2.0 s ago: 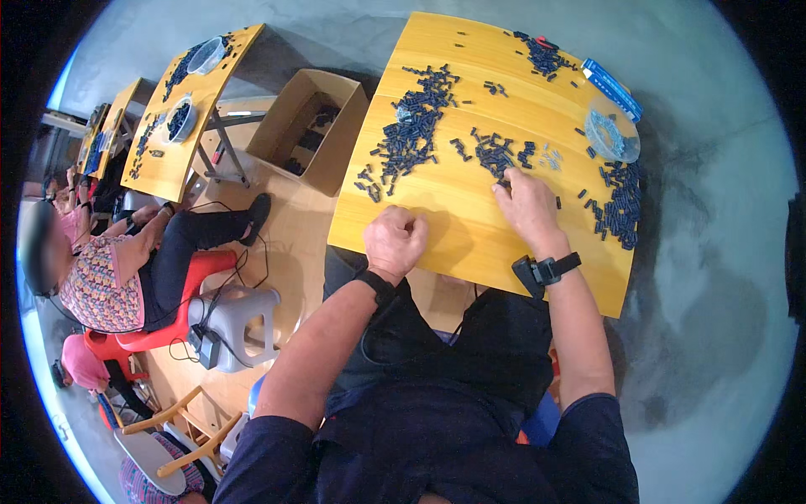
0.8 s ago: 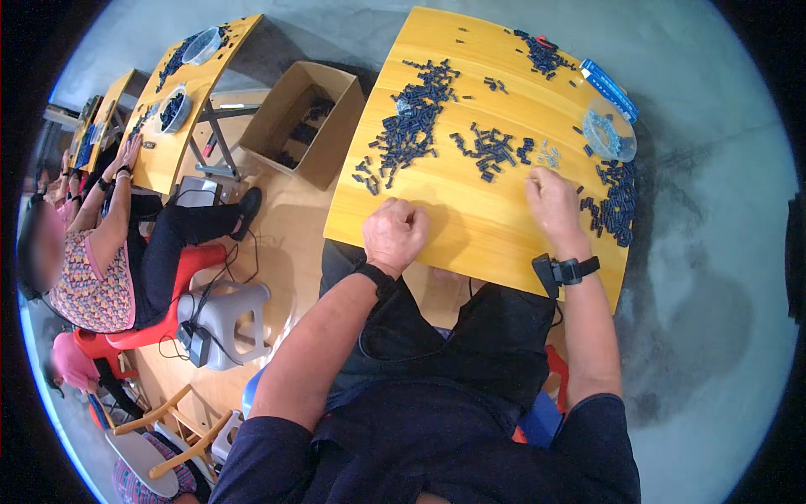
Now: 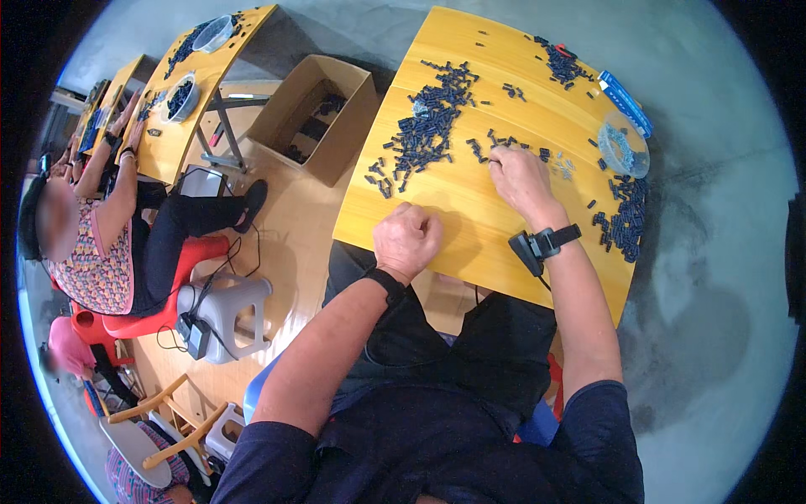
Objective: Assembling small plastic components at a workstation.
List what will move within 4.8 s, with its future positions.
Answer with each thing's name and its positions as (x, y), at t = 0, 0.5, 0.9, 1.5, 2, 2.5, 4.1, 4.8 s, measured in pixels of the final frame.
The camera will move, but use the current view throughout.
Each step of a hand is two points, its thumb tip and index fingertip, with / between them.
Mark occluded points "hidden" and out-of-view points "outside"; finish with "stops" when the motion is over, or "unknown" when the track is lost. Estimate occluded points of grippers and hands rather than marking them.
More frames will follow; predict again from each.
dark plastic socket piece: hidden (495, 187) (483, 241) (481, 256) (478, 255) (493, 244) (457, 241) (448, 232)
right hand: (497, 162)/(502, 164) (501, 192)/(496, 192) (494, 248)/(490, 247) (491, 267)/(490, 265) (490, 263)/(488, 261) (497, 255)/(500, 253) (556, 174)/(556, 172) (577, 202)/(570, 190)

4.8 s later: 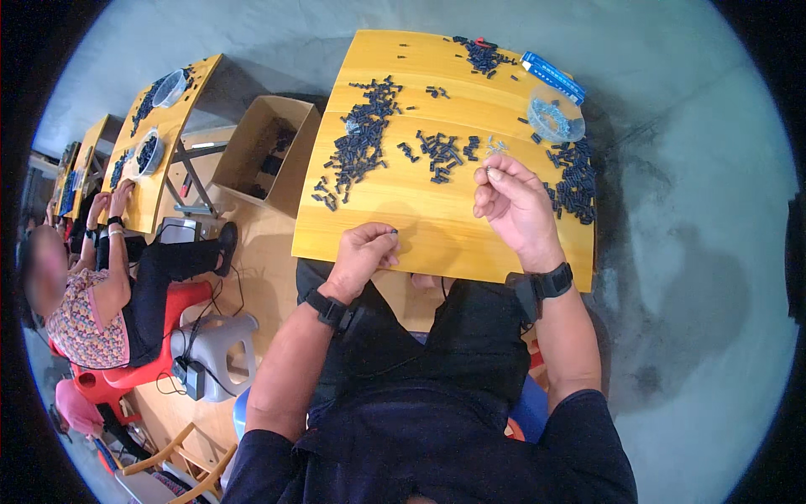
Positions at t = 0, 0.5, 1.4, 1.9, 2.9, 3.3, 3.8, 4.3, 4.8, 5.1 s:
dark plastic socket piece: (394, 231) (416, 231) (431, 243) (427, 246) (419, 245) (417, 245) (419, 245) (416, 245) stops
tiny pale blue insert: (486, 170) (472, 193) (437, 243) (429, 247) (421, 246) (418, 244) (420, 245) (417, 245) stops
small dark plastic piece: hidden hidden hidden hidden hidden hidden (434, 167) (436, 170) (456, 167) (453, 167)
left hand: (392, 236)/(398, 236) (408, 239)/(417, 234) (421, 251)/(431, 245) (419, 254)/(427, 253) (415, 251)/(424, 252) stops
right hand: (499, 170)/(490, 161) (488, 192)/(474, 184) (450, 243)/(445, 244) (441, 243)/(439, 245) (432, 250)/(426, 245) (453, 182)/(451, 179) (439, 181)/(439, 177) (442, 175)/(442, 174) (461, 162)/(457, 164) (456, 171)/(459, 170)

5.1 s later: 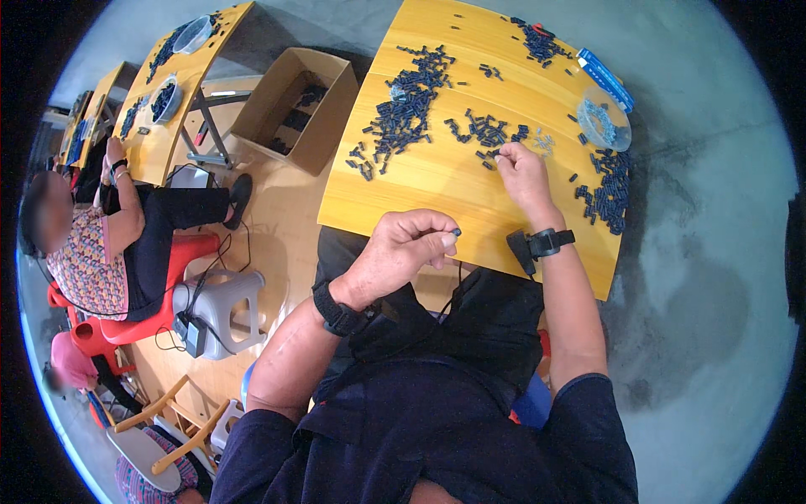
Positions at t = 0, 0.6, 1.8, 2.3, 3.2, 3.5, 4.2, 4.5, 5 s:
dark plastic socket piece: (456, 231) (454, 228) (443, 211) (455, 217) (464, 230) (465, 234) (470, 238) (474, 243) hidden
tiny pale blue insert: (457, 231) (455, 228) (444, 211) (457, 217) hidden hidden hidden hidden hidden
dark plastic plug piece: hidden (464, 138) (473, 144) (479, 203) (468, 233) (467, 233) (476, 232) (480, 238) hidden
right hand: (499, 157)/(502, 156) (472, 138)/(474, 136) (478, 145)/(472, 146) (493, 203)/(484, 195) (484, 230)/(471, 228) (482, 234)/(471, 230) (516, 199)/(479, 249) (500, 206)/(468, 273) (482, 230)/(478, 289)

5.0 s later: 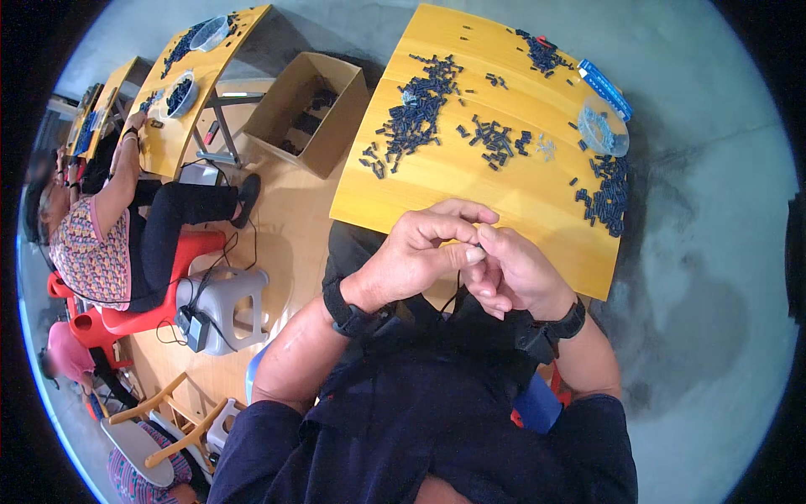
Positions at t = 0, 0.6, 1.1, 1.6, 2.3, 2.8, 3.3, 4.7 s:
dark plastic socket piece: hidden hidden (487, 242) (567, 208) (580, 197) hidden hidden hidden
dark plastic plug piece: hidden hidden (488, 241) (566, 205) (579, 191) hidden hidden hidden
left hand: (478, 256)/(492, 245) (472, 243)/(481, 241) (464, 250)/(472, 228) (360, 235)/(366, 226) (364, 249)/(370, 245) (368, 255)/(373, 251) (375, 261)/(380, 253) (375, 260)/(376, 252)
right hand: (489, 220)/(484, 276) (473, 218)/(474, 262) (492, 220)/(486, 246) (561, 208)/(568, 207) (576, 197)/(583, 193) (578, 187)/(579, 183) (554, 279)/(560, 286) (539, 434)/(544, 390)

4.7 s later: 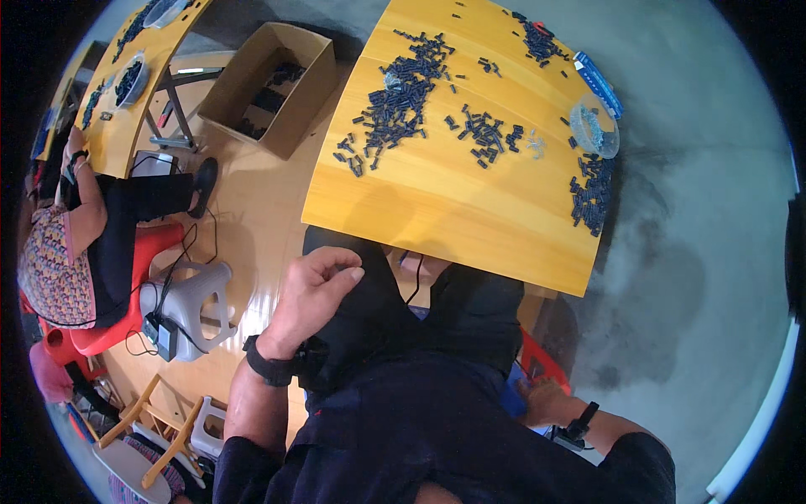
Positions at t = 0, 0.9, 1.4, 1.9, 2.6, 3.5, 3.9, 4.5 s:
left hand: (357, 274)/(357, 263) (361, 281)/(363, 267) (363, 283)/(361, 270) (358, 271)/(362, 264) (372, 296)/(370, 282) (361, 286)/(360, 276) (360, 280)/(359, 273) (356, 271)/(355, 266)
right hand: (519, 422)/(521, 379) (518, 419)/(523, 393) (517, 423)/(522, 394) (511, 415)/(520, 388) (515, 336)/(521, 327) (543, 379)/(551, 370) (558, 363)/(562, 362) (648, 292)/(645, 293)

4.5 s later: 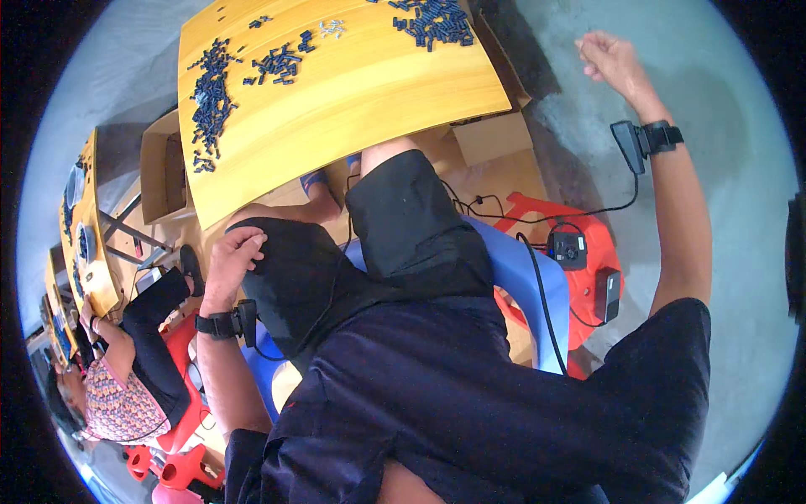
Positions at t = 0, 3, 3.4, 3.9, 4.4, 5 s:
black electronic box with cables: (568, 248) (533, 216) (568, 219) (615, 259) hidden hidden
right hand: (575, 48)/(579, 55) (523, 228)/(523, 235) (587, 227)/(588, 232) (623, 257)/(627, 264) (571, 276)/(576, 277) (554, 178)/(564, 182)

